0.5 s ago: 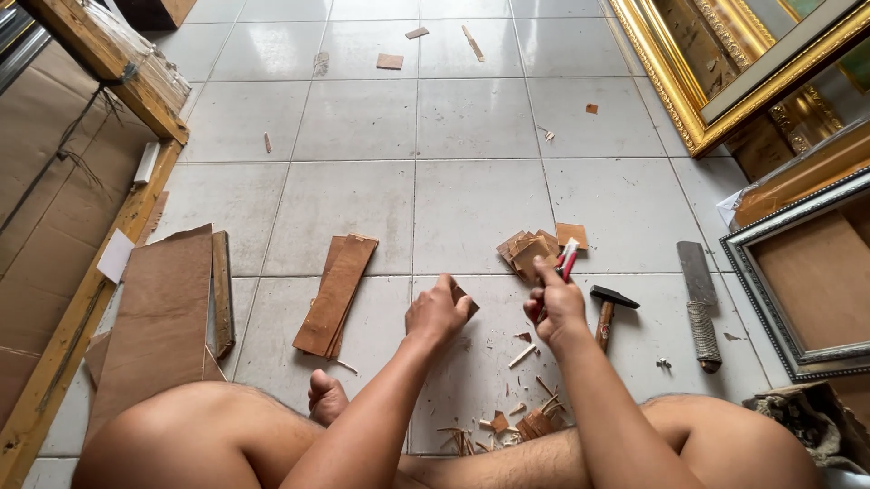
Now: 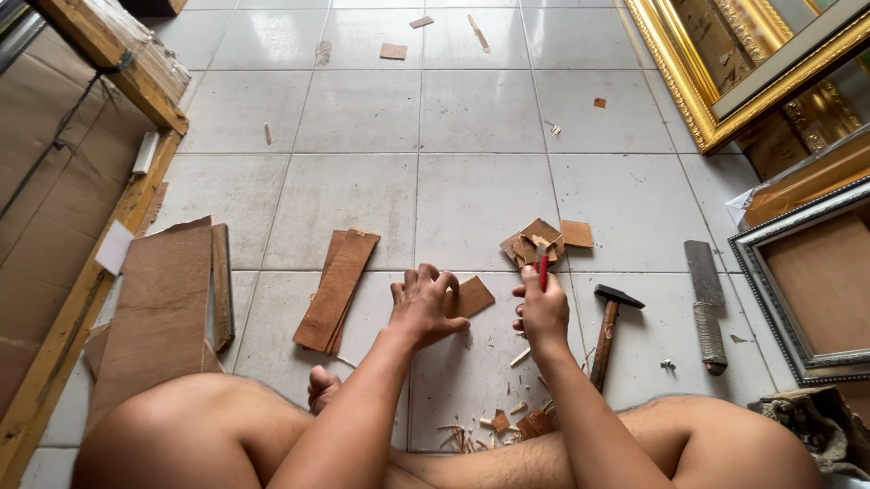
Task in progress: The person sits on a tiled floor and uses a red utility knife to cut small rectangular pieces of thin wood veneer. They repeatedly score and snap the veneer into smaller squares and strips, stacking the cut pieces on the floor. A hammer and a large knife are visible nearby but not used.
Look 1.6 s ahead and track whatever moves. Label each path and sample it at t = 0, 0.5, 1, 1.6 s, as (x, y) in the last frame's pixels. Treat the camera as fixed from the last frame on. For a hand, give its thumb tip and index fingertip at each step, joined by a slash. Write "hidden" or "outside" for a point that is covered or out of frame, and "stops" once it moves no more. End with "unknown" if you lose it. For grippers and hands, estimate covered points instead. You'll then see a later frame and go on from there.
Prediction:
red utility knife: (542, 272) (479, 294) (470, 295) (487, 338)
left hand: (463, 324)/(454, 290) (461, 313)/(458, 300) (458, 316)/(449, 309) (458, 312)/(448, 309)
right hand: (528, 262)/(520, 282) (468, 306)/(486, 315) (465, 305)/(482, 314) (487, 349)/(499, 355)

